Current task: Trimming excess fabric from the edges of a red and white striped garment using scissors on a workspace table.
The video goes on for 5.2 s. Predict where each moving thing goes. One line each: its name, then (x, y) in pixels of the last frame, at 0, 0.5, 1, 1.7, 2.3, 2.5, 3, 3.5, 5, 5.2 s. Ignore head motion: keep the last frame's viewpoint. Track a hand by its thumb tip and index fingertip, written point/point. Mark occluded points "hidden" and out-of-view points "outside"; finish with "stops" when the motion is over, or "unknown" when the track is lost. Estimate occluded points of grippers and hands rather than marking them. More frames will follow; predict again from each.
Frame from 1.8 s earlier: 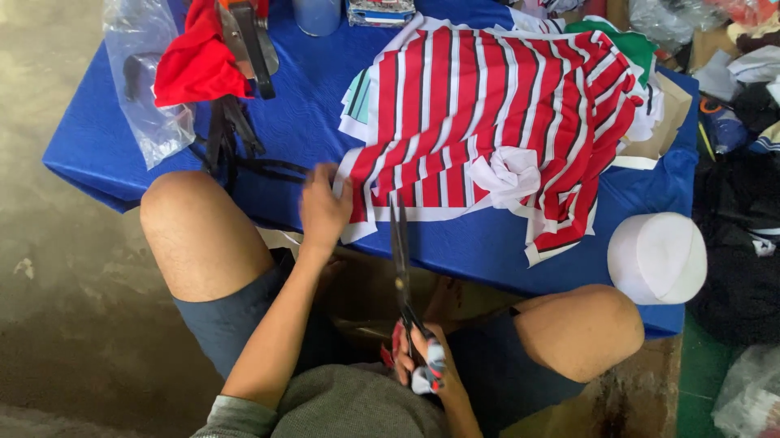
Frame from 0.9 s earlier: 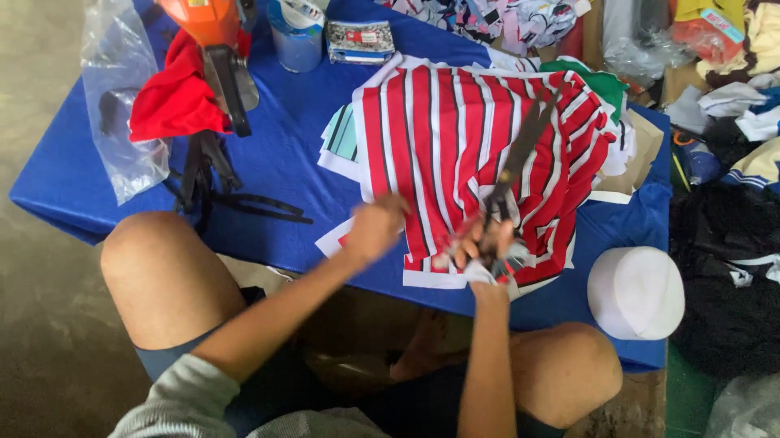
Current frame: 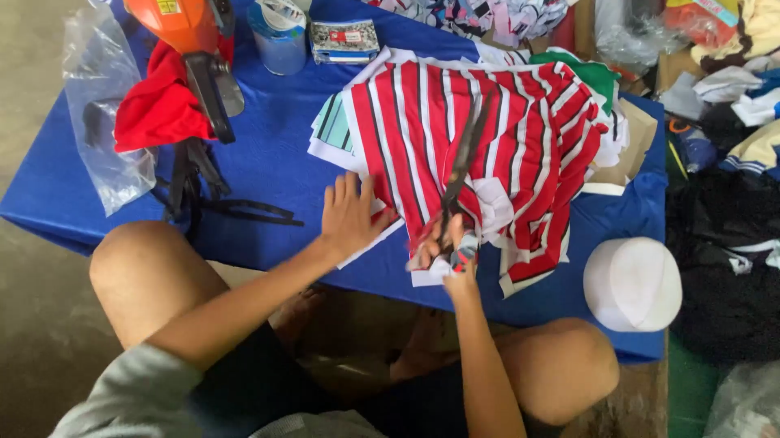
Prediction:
large black scissors with cloth-wrapped handles: (453, 183) (398, 300) (397, 314) (380, 300) (377, 296) (378, 296) (377, 297) (378, 296) (377, 290) (378, 287)
red and white striped garment: (473, 158) (461, 171) (460, 165) (458, 163) (455, 164) stops
left hand: (392, 216)/(370, 183) (362, 255)/(335, 270) (362, 224)/(344, 215) (359, 219)/(347, 205) (358, 227)/(341, 213) (359, 227)/(342, 212) (359, 227)/(342, 213) (359, 228)/(342, 213) (358, 229)/(332, 237) (358, 228)/(336, 236)
right hand: (451, 242)/(431, 258) (404, 336)/(400, 363) (391, 357)/(406, 384) (371, 331)/(380, 359) (367, 335)/(377, 361) (366, 336)/(378, 362) (367, 335)/(379, 361) (367, 333)/(379, 360) (368, 323)/(375, 351) (368, 322)/(377, 349)

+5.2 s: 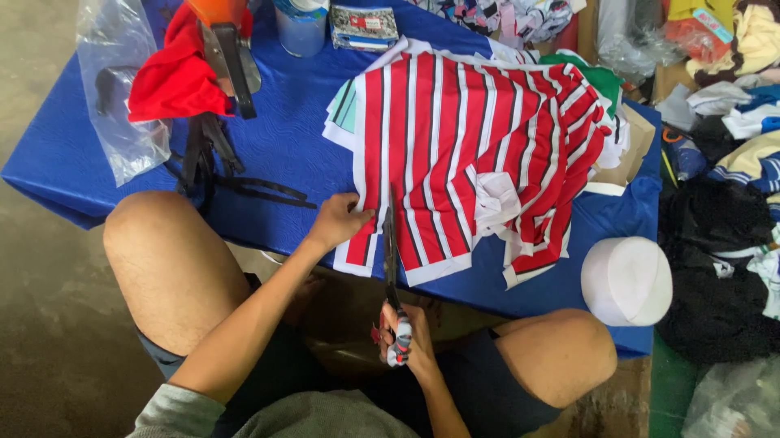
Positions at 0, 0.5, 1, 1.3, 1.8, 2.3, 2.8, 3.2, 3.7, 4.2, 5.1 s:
large black scissors with cloth-wrapped handles: (391, 270) (393, 256) (392, 252) (391, 250) (392, 250) (394, 251) (392, 252) (392, 250) (392, 250) (393, 254) (392, 242)
left hand: (372, 211)/(351, 218) (381, 201)/(377, 208) (385, 205)/(357, 218) (385, 204)/(357, 218) (387, 205)/(359, 219) (388, 206)/(376, 218) (388, 206)/(361, 220) (388, 206)/(372, 220) (387, 206)/(362, 219) (381, 172)/(387, 188) (384, 182)/(385, 183)
right hand: (381, 303)/(388, 330) (386, 295)/(389, 318) (387, 292)/(386, 314) (387, 292)/(386, 312) (385, 291)/(389, 314) (390, 291)/(389, 314) (387, 292)/(387, 313) (388, 291)/(388, 314) (385, 288)/(391, 314) (385, 297)/(392, 321) (395, 293)/(389, 312)

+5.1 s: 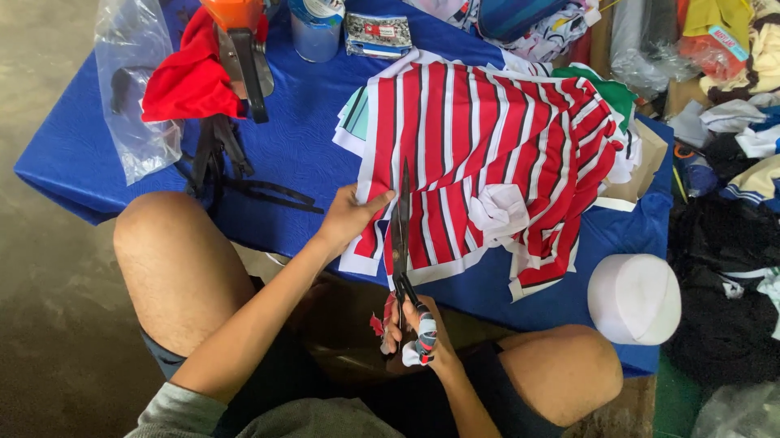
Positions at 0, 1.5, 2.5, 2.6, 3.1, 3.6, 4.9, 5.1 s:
left hand: (394, 191)/(394, 192) (395, 201)/(397, 197) (396, 203)/(399, 203) (397, 204)/(399, 203) (402, 208)/(398, 210) (401, 163)/(407, 171) (405, 198)/(407, 200) (409, 194)/(407, 205)

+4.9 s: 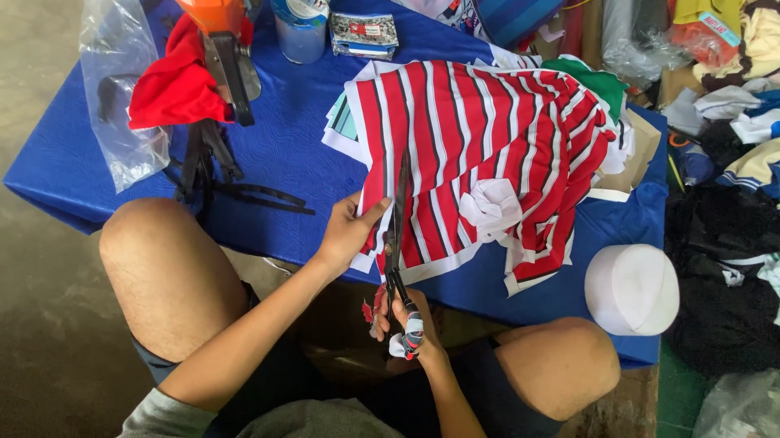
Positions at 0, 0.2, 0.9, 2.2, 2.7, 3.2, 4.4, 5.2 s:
large black scissors with cloth-wrapped handles: (392, 248) (393, 248) (393, 247) (394, 247) (390, 252) (383, 252) (446, 237) (405, 254)
left hand: (392, 196)/(395, 198) (396, 192)/(394, 203) (397, 193)/(396, 202) (399, 199)/(401, 199) (385, 170)/(390, 178) (348, 159)/(346, 159) (366, 203)/(352, 180) (371, 184)/(364, 182)
right hand: (391, 300)/(382, 313) (390, 299)/(383, 313) (388, 299)/(384, 315) (389, 296)/(384, 315) (387, 305)/(383, 323) (379, 297)/(382, 324) (469, 282)/(433, 299) (423, 295)/(401, 319)

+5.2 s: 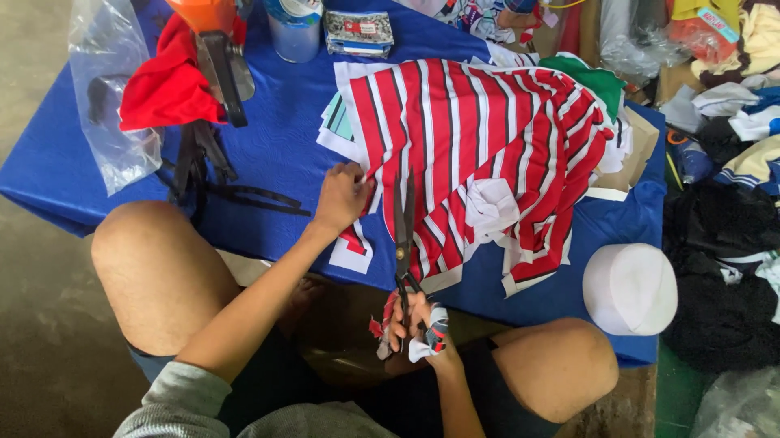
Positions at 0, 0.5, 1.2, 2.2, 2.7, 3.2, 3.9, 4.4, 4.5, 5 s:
large black scissors with cloth-wrapped handles: (402, 253) (393, 265) (386, 265) (388, 231) (386, 234) (383, 236) (392, 231) stops
left hand: (367, 182)/(360, 180) (366, 164)/(361, 165) (346, 156)/(346, 166) (382, 171)/(379, 174) (384, 174)/(383, 177) (384, 175)/(383, 179) (393, 185)/(385, 198) stops
right hand: (420, 295)/(398, 319) (398, 302)/(395, 331) (389, 308)/(394, 334) (359, 305)/(374, 301) (361, 297)/(374, 290) (387, 294)/(377, 299) (393, 289)/(381, 291) (393, 289)/(382, 292) (393, 288)/(382, 292) (391, 283)/(384, 293)

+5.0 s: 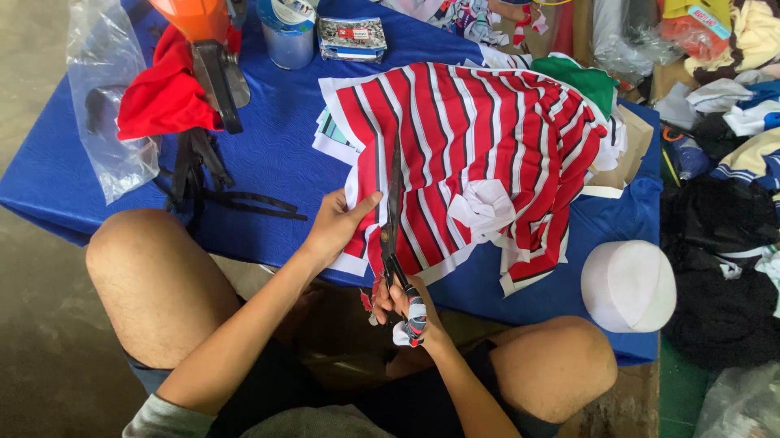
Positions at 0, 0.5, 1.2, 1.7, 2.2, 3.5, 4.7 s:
left hand: (388, 191)/(383, 204) (386, 191)/(382, 204) (385, 194)/(383, 203) (373, 185)/(374, 183) (383, 180)/(379, 179) (385, 181)/(384, 187) (388, 197)/(381, 173)
right hand: (388, 287)/(381, 297) (382, 288)/(384, 297) (389, 286)/(385, 297) (385, 290)/(383, 299) (390, 288)/(379, 301) (391, 291)/(377, 299) (405, 286)/(380, 297)

